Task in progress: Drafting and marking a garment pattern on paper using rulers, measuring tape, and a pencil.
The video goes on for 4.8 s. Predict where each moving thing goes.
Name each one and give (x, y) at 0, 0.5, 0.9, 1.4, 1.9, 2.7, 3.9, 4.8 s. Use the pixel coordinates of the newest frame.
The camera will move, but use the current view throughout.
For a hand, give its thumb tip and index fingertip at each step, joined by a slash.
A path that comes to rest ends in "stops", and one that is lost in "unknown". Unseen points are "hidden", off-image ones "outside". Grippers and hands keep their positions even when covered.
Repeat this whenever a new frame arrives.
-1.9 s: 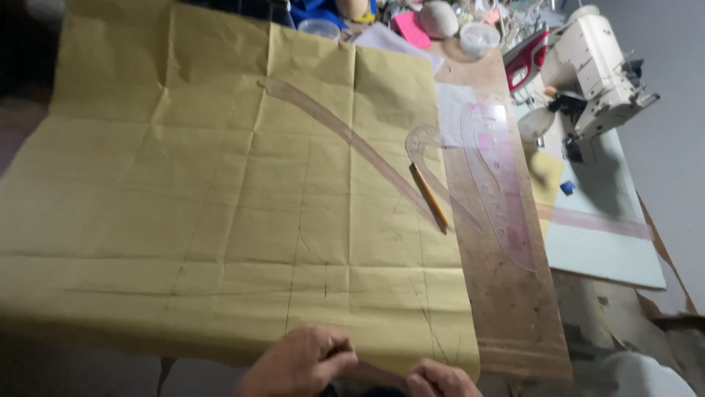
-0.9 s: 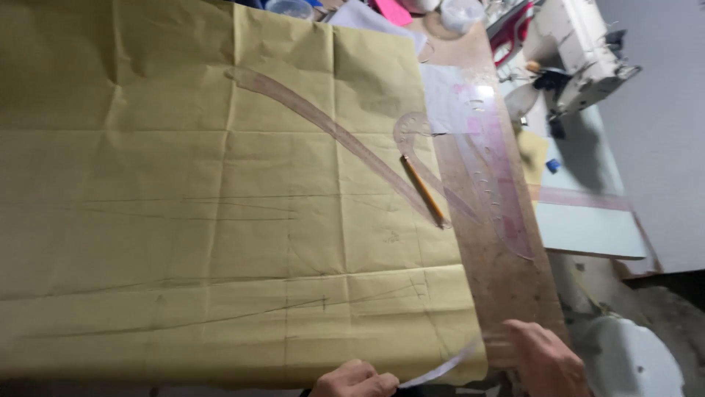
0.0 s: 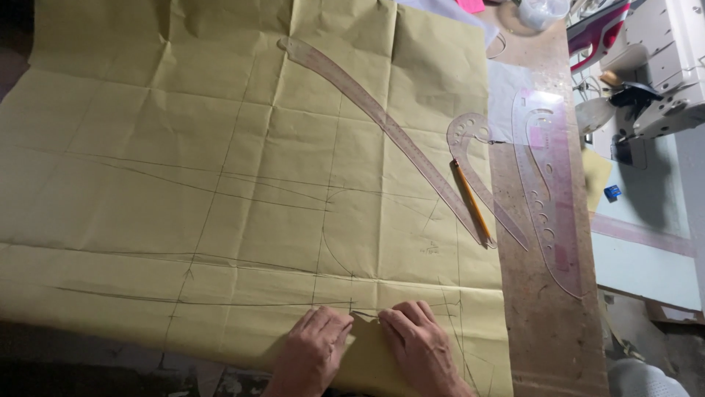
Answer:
purple measuring tape: (366, 315) (393, 315) (372, 312) (370, 312) (386, 312) (410, 311) (435, 303) (406, 335)
left hand: (348, 329)/(350, 322) (338, 338)/(347, 326) (351, 325)/(356, 308) (355, 316)/(355, 304) (344, 322)/(359, 309) (395, 311)/(396, 312) (384, 308)/(398, 306) (378, 327)/(372, 325)
right hand: (382, 321)/(380, 317) (409, 324)/(406, 319) (387, 315)/(387, 312) (384, 311)/(383, 310) (416, 317)/(411, 314) (424, 320)/(422, 312) (457, 297)/(454, 303) (437, 342)/(432, 345)

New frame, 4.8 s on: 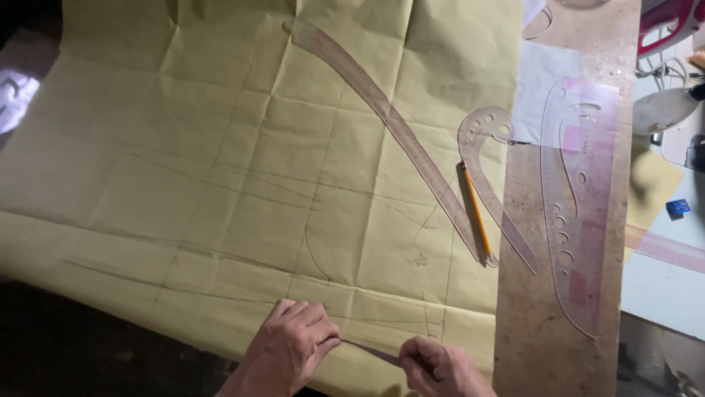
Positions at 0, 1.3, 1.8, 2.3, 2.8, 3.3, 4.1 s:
purple measuring tape: (372, 352) (311, 208) (308, 221) (305, 231) (309, 257) (318, 255) (329, 275)
left hand: (340, 341)/(333, 338) (316, 198)/(304, 201) (314, 201)/(305, 205) (310, 219)/(307, 225) (312, 219)/(298, 225) (312, 221)/(300, 228) (322, 252)/(309, 248)
right hand: (407, 362)/(403, 364) (307, 217)/(311, 214) (299, 237)/(304, 233) (303, 233)/(309, 234) (309, 282)/(315, 280) (330, 275)/(334, 276) (339, 292)/(342, 296)

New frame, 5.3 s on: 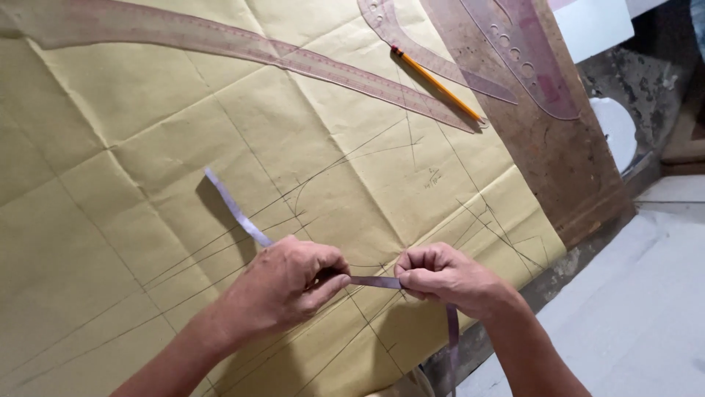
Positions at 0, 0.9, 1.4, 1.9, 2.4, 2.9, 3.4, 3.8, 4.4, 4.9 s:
purple measuring tape: (374, 282) (446, 215) (358, 212) (288, 211) (292, 203) (293, 197) (304, 178) (325, 170) (345, 157) (386, 162)
left hand: (349, 280)/(344, 286) (343, 336)/(351, 338) (361, 340)/(340, 327) (290, 252)/(278, 225) (283, 241)/(294, 234) (294, 229)/(294, 233) (292, 190)/(298, 185) (295, 191)/(300, 189) (331, 157)/(337, 158) (313, 168)/(337, 155)
right hand: (397, 277)/(406, 288) (523, 129)/(520, 129) (364, 155)/(361, 156) (288, 214)/(284, 211) (304, 195)/(298, 197) (308, 181)/(310, 180) (313, 178)/(309, 176) (352, 154)/(351, 156) (358, 157)/(354, 155) (426, 159)/(431, 160)

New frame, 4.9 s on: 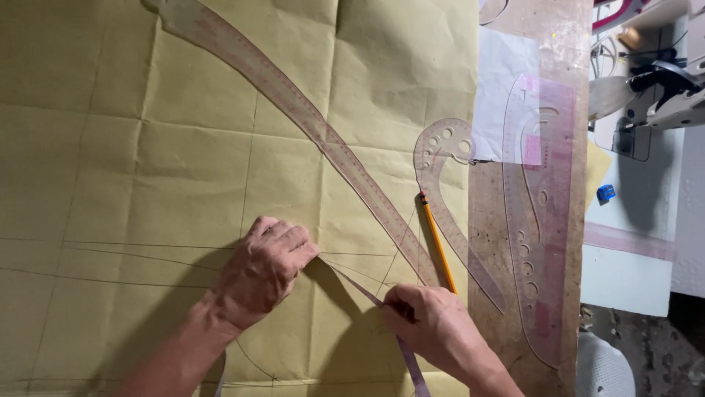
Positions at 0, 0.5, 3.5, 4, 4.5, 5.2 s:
purple measuring tape: (355, 283) (350, 277) (291, 294) stops
yellow pencil: (438, 245) (438, 245) (419, 326) (439, 331) (410, 344) (406, 350)
large yellow pattern paper: (123, 226) (123, 226) (123, 226) (123, 226) (130, 234) (151, 228)
right hand: (386, 310)/(391, 313) (395, 285)/(401, 303) (400, 292)/(391, 297) (439, 305)/(450, 296) (403, 336)/(408, 316) (403, 329)/(416, 311)

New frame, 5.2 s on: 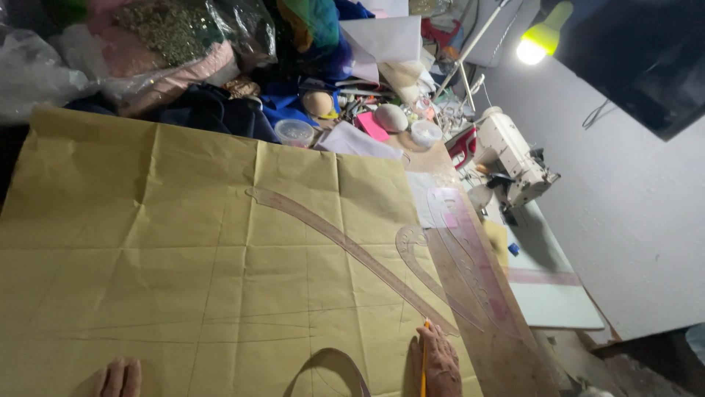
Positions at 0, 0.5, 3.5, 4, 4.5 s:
yellow pencil: (424, 362) outside (456, 319) (457, 341) (490, 395)
large yellow pattern paper: (242, 303) (240, 342) (267, 271) (267, 271) (239, 339)
left hand: (160, 374)/(124, 337) outside/(118, 396) unknown
right hand: (417, 345)/(421, 330) (425, 382)/(428, 362) (430, 295)/(425, 300) (447, 305)/(447, 302) (478, 362)/(481, 359)

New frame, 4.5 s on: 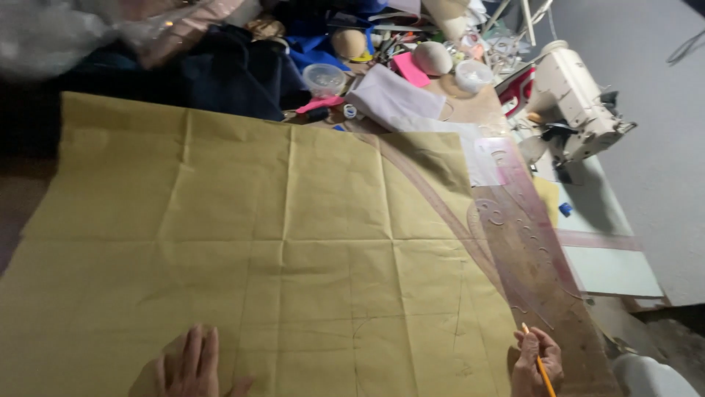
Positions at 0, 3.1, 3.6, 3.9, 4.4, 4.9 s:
yellow pencil: (540, 365) hidden hidden hidden (435, 369) (397, 363)
large yellow pattern paper: (281, 303) (284, 275) stops
left hand: (255, 378)/(209, 330) (349, 320)/(349, 279) (349, 321)/(349, 279) stops

